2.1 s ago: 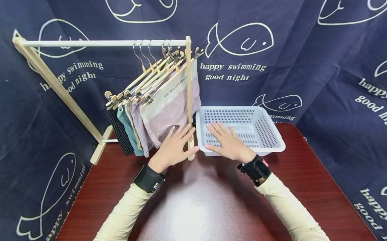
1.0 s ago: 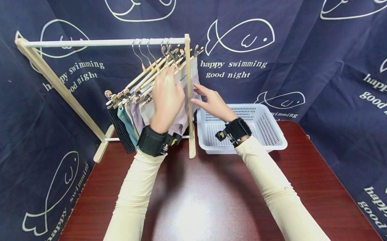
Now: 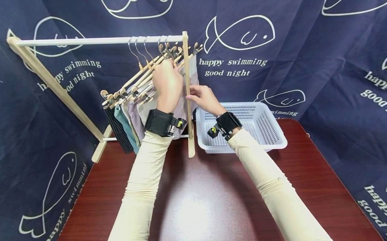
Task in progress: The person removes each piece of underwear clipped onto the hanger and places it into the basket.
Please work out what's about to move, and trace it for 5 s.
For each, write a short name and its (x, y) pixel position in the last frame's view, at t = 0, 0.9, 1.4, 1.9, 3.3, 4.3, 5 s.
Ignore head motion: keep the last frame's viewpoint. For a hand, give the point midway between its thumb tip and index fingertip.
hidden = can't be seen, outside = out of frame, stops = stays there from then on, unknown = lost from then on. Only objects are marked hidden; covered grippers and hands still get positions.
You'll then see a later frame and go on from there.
wooden clip hanger: (178, 67) (175, 59) (171, 56) (162, 69) (147, 81) (138, 80) (154, 110)
pink underwear with cream waistband: (180, 107) (178, 100) (176, 98) (169, 105) (154, 116) (143, 118) (159, 146)
left hand: (179, 68) (175, 61) (171, 60) (163, 73) (148, 79) (141, 78) (159, 107)

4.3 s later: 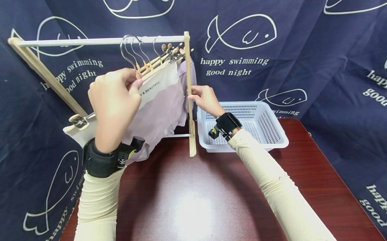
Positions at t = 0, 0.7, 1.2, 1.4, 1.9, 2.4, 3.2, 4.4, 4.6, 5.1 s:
wooden clip hanger: (140, 79) (156, 109) (178, 126) (180, 129) (183, 132) (184, 134) (186, 130) (193, 130) (193, 130) (195, 131)
pink underwear with cream waistband: (147, 117) (163, 143) (180, 155) (181, 156) (183, 158) (184, 158) (187, 157) (191, 156) stops
left hand: (143, 77) (161, 107) (181, 125) (184, 128) (186, 131) (188, 132) (189, 129) (196, 128) stops
right hand: (191, 93) (192, 95) (191, 93) (192, 92) (192, 94) (200, 85) (230, 124) (231, 129) stops

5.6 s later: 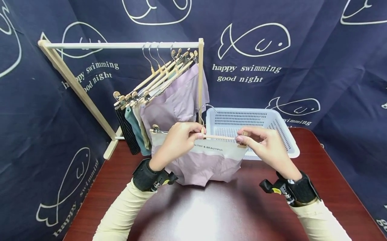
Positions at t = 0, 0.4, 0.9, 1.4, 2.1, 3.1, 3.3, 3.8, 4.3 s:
wooden clip hanger: (204, 135) (205, 136) (206, 136) (209, 137) (211, 139) (212, 140) (211, 139) (211, 135) (213, 136)
pink underwear with cream waistband: (201, 162) (202, 163) (203, 162) (191, 166) (190, 166) (189, 169) (189, 169) (186, 171) (178, 175)
left hand: (208, 135) (208, 135) (210, 136) (213, 137) (214, 140) (215, 144) (214, 143) (214, 139) (218, 139)
right hand: (242, 137) (242, 138) (243, 138) (245, 139) (249, 140) (249, 124) (238, 131) (205, 160) (189, 174)

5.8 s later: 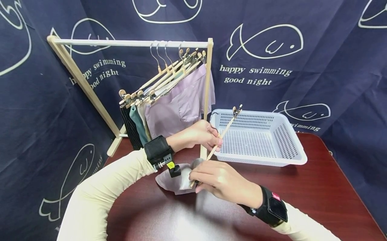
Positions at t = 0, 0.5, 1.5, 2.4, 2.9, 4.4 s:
left hand: (226, 143) (226, 144) (226, 144) (226, 144) (226, 145) (222, 135)
right hand: (195, 187) (195, 187) (196, 187) (198, 184) (196, 185) (206, 177)

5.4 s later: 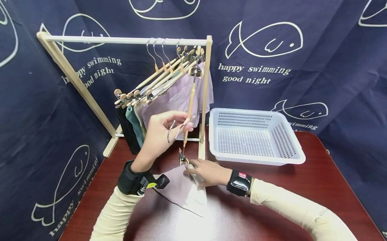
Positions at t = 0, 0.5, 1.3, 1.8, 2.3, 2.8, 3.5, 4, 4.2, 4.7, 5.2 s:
wooden clip hanger: (189, 119) (176, 121) (181, 124) (181, 128) (179, 126) (179, 126) (178, 126) (172, 122) (168, 116) (144, 91) (80, 66)
pink underwear with cream waistband: (184, 188) (185, 187) (192, 166) (233, 128) (263, 132) (263, 139) (251, 146) (245, 151) stops
left hand: (194, 122) (182, 123) (188, 128) (187, 130) (185, 129) (184, 129) (183, 130) (178, 127) (174, 119) (151, 94) (86, 68)
right hand: (194, 183) (196, 180) (207, 151) (251, 114) (276, 116) (277, 126) (271, 143) (266, 137) (257, 121) (218, 87) (207, 84)

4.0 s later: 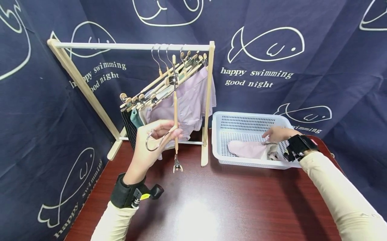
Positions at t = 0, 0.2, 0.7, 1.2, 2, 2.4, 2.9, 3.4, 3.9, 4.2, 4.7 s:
wooden clip hanger: (176, 125) (172, 119) (150, 95) (89, 71) (102, 95) (97, 80) (94, 69) (102, 75) (101, 74) (96, 78) hidden
left hand: (181, 129) (178, 122) (156, 97) (95, 73) (103, 96) (100, 80) (99, 72) (108, 76) (102, 70) (96, 65) (145, 55)
right hand: (269, 140) (260, 124) (221, 90) (210, 88) stops

